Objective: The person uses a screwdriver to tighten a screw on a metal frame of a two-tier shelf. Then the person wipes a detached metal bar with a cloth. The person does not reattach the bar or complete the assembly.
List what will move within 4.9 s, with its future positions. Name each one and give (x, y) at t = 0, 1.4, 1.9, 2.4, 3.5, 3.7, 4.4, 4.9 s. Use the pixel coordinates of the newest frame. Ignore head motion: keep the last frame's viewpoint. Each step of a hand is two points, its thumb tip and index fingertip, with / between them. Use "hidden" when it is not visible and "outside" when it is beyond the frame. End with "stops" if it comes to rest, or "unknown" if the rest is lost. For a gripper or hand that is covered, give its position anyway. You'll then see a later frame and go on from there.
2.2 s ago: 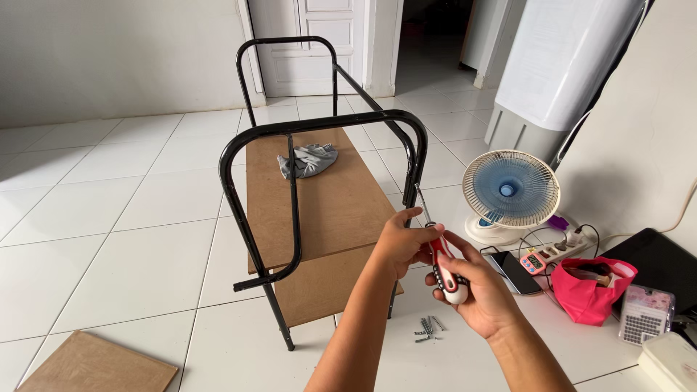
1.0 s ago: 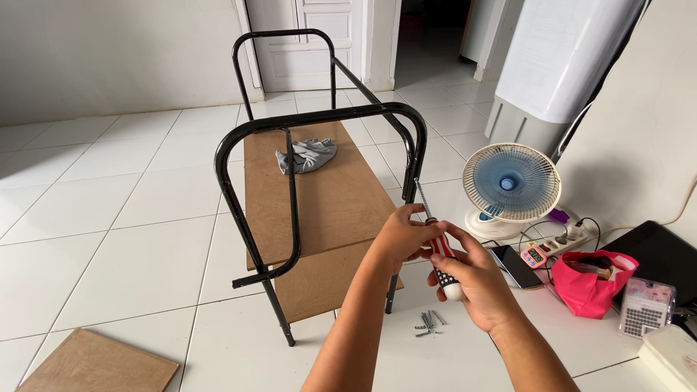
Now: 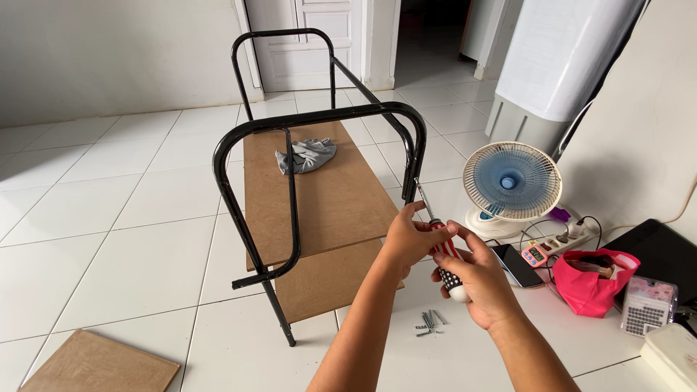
flag-patterned screwdriver: (443, 246) (466, 232) (463, 232) (450, 235) (458, 224) stops
left hand: (452, 230)/(420, 208) (454, 213)/(427, 198) (448, 217)/(433, 204) (442, 212)/(430, 208) (457, 213)/(448, 212) (451, 211)/(450, 205) (450, 213)/(452, 208) (442, 212)/(448, 210)
right hand: (439, 254)/(443, 227) (472, 250)/(483, 240) (491, 243)/(488, 238) (465, 245)/(467, 238) (456, 243)/(465, 222) (457, 240)/(470, 222) (477, 233)/(476, 223) (459, 244)/(470, 231)

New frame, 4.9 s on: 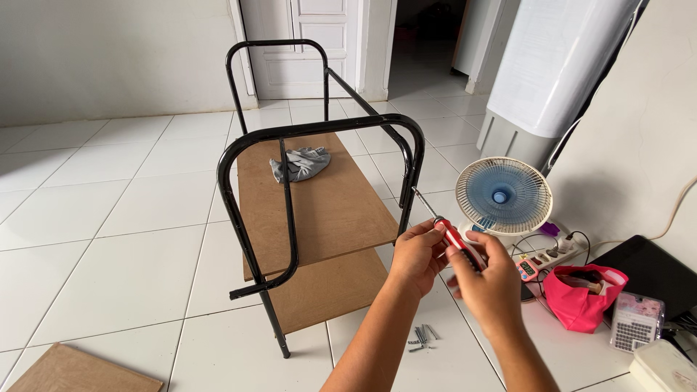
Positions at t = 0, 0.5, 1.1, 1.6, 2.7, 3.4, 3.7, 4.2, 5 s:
flag-patterned screwdriver: (452, 235) (454, 235) (448, 234) (445, 239) (445, 236) (439, 244) (444, 240) (456, 230) (455, 231)
left hand: (438, 223)/(443, 221) (446, 225)/(441, 219) (445, 228)/(440, 222) (447, 231)/(436, 230) (443, 234)/(434, 225) (444, 235)/(429, 231) (438, 229)/(436, 228) (445, 229)/(445, 220) (439, 216)/(450, 215)
right hand: (454, 255)/(465, 242) (452, 255)/(463, 240) (442, 257)/(454, 237) (442, 260)/(451, 240) (450, 258)/(456, 237) (441, 260)/(444, 240) (450, 254)/(460, 236) (474, 246)/(483, 246) (455, 252)/(489, 231)

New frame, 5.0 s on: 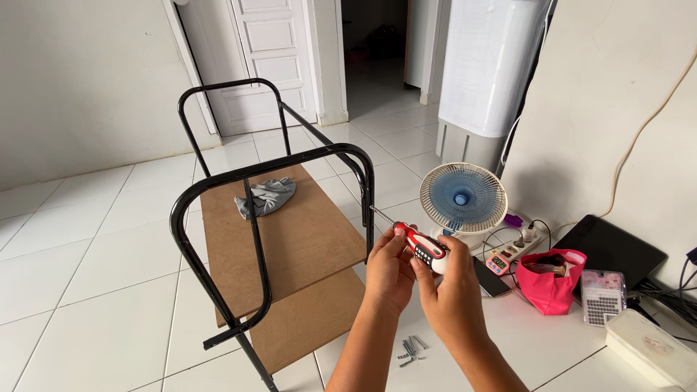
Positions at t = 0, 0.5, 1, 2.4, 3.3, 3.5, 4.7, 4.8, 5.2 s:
right hand: (413, 259)/(440, 235) (414, 274)/(416, 250) (419, 266)/(436, 240) (428, 255)/(445, 248) (415, 266)/(427, 234) (428, 257)/(436, 238) (427, 252)/(445, 236) (423, 257)/(435, 236) (433, 251)/(446, 242)

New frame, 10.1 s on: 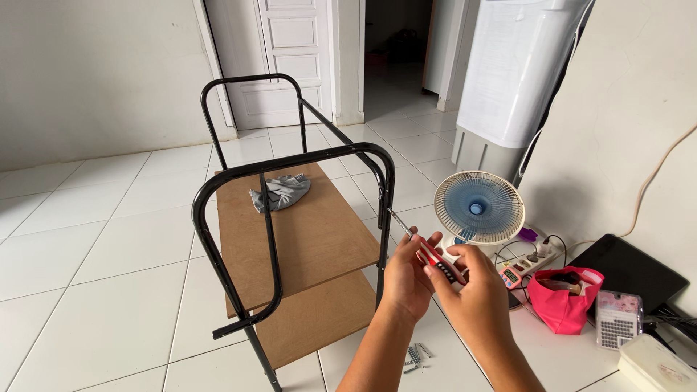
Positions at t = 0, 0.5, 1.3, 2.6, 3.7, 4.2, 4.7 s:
right hand: (428, 268)/(451, 251) (435, 267)/(456, 246) (430, 281)/(440, 250) (431, 276)/(449, 244) (416, 273)/(450, 254) (415, 276)/(446, 252) (434, 276)/(448, 251)

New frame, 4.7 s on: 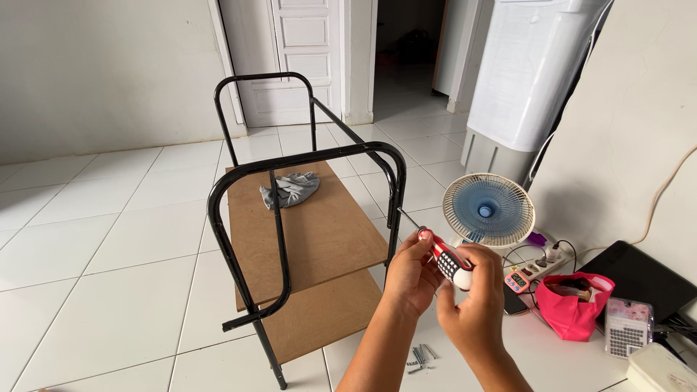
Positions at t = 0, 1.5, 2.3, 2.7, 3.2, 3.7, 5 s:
left hand: (426, 231)/(434, 231) (426, 230)/(433, 233) (427, 228)/(436, 231) (429, 234)/(437, 239) (423, 245)/(437, 238) (422, 235)/(434, 233) (423, 241)/(429, 235)
right hand: (447, 276)/(462, 251) (443, 272)/(458, 249) (447, 272)/(474, 249) (449, 271)/(454, 262) (447, 265)/(466, 257) (444, 267)/(472, 253) (450, 266)/(465, 255)

